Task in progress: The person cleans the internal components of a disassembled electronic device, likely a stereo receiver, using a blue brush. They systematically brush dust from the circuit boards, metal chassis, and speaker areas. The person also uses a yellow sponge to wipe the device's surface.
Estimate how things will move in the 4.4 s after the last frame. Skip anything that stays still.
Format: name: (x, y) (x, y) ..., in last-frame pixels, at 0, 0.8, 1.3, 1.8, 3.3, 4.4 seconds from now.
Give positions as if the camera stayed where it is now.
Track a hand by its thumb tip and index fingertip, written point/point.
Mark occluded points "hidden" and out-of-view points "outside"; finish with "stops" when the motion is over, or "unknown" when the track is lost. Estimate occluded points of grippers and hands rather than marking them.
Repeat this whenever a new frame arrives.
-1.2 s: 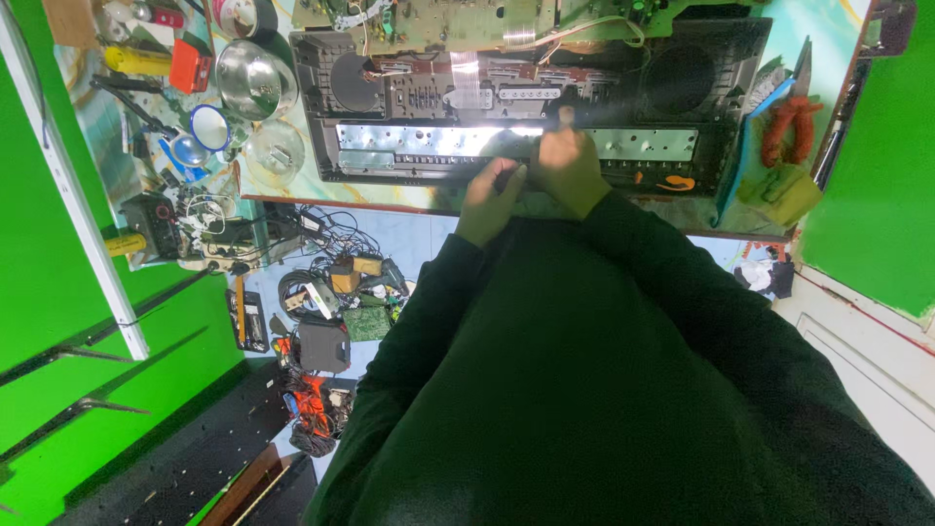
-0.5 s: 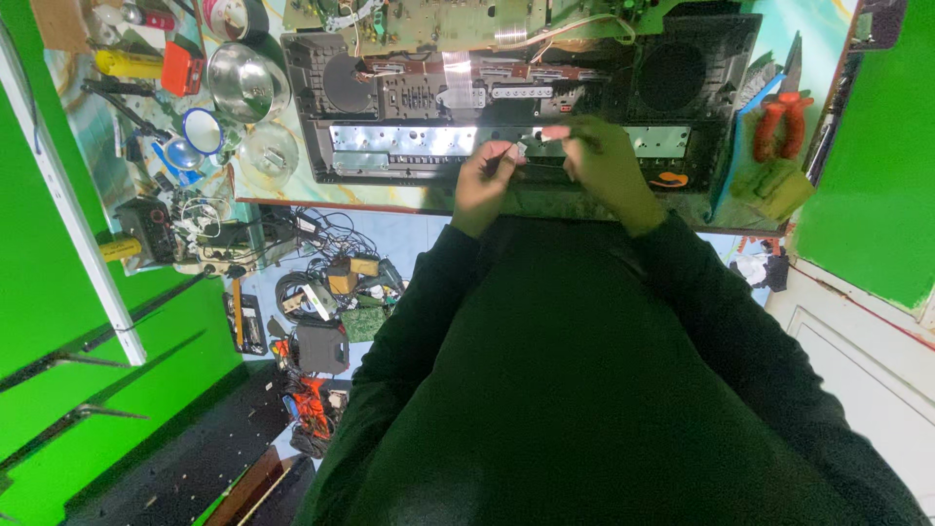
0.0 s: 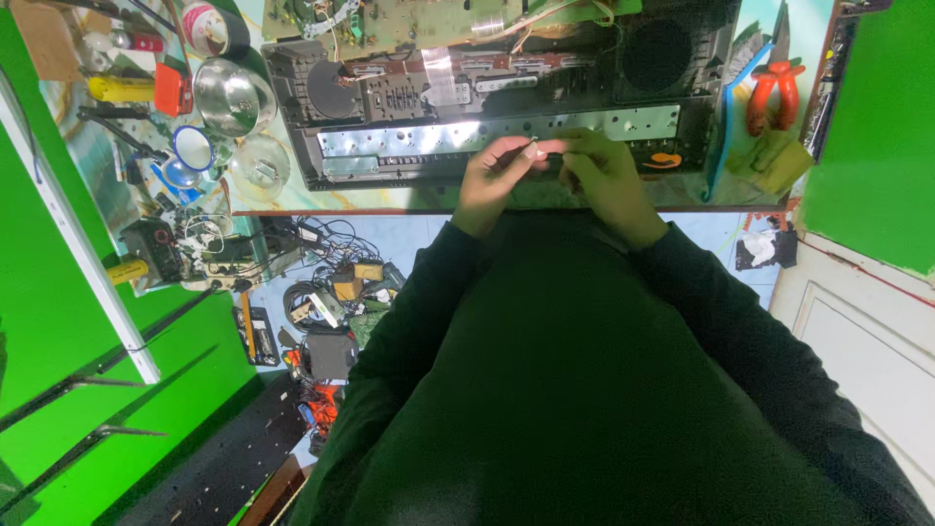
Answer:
blue brush: (728, 102) (728, 102) (728, 102) (728, 102) (728, 102) (592, 128)
small dark component: (523, 149) (474, 197) (459, 226) (450, 233) (686, 183) (458, 121)
left hand: (531, 150)/(539, 144) (481, 199)/(488, 191) (455, 222)/(457, 220) (446, 221)/(456, 217) (695, 195)/(711, 159) (479, 103)/(484, 101)
right hand: (569, 154)/(548, 148) (482, 204)/(483, 193) (477, 224)/(483, 216) (491, 189)/(504, 191) (696, 172)/(716, 152) (634, 163)/(637, 138)

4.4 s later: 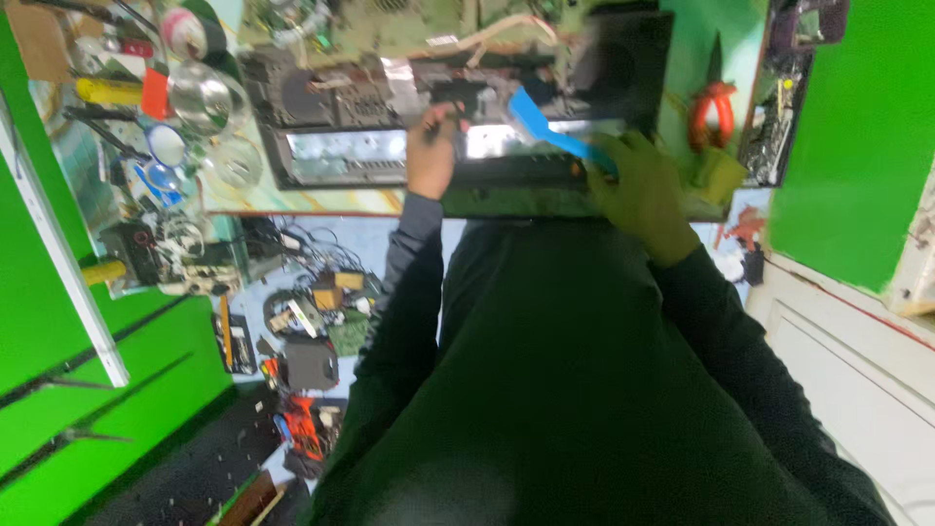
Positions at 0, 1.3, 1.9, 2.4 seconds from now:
blue brush: (555, 136) (517, 75) stops
small dark component: (434, 130) (425, 67) (409, 61) (441, 96)
narrow brown circuit board: (446, 73) (449, 58) (450, 55) (443, 63)
left hand: (453, 114)/(459, 112) (432, 67)/(443, 76) (410, 68)/(430, 83) (450, 84)/(458, 83)
right hand: (592, 169)/(594, 145) (544, 94)/(560, 75) (568, 92)/(564, 71) (565, 92)/(561, 80)

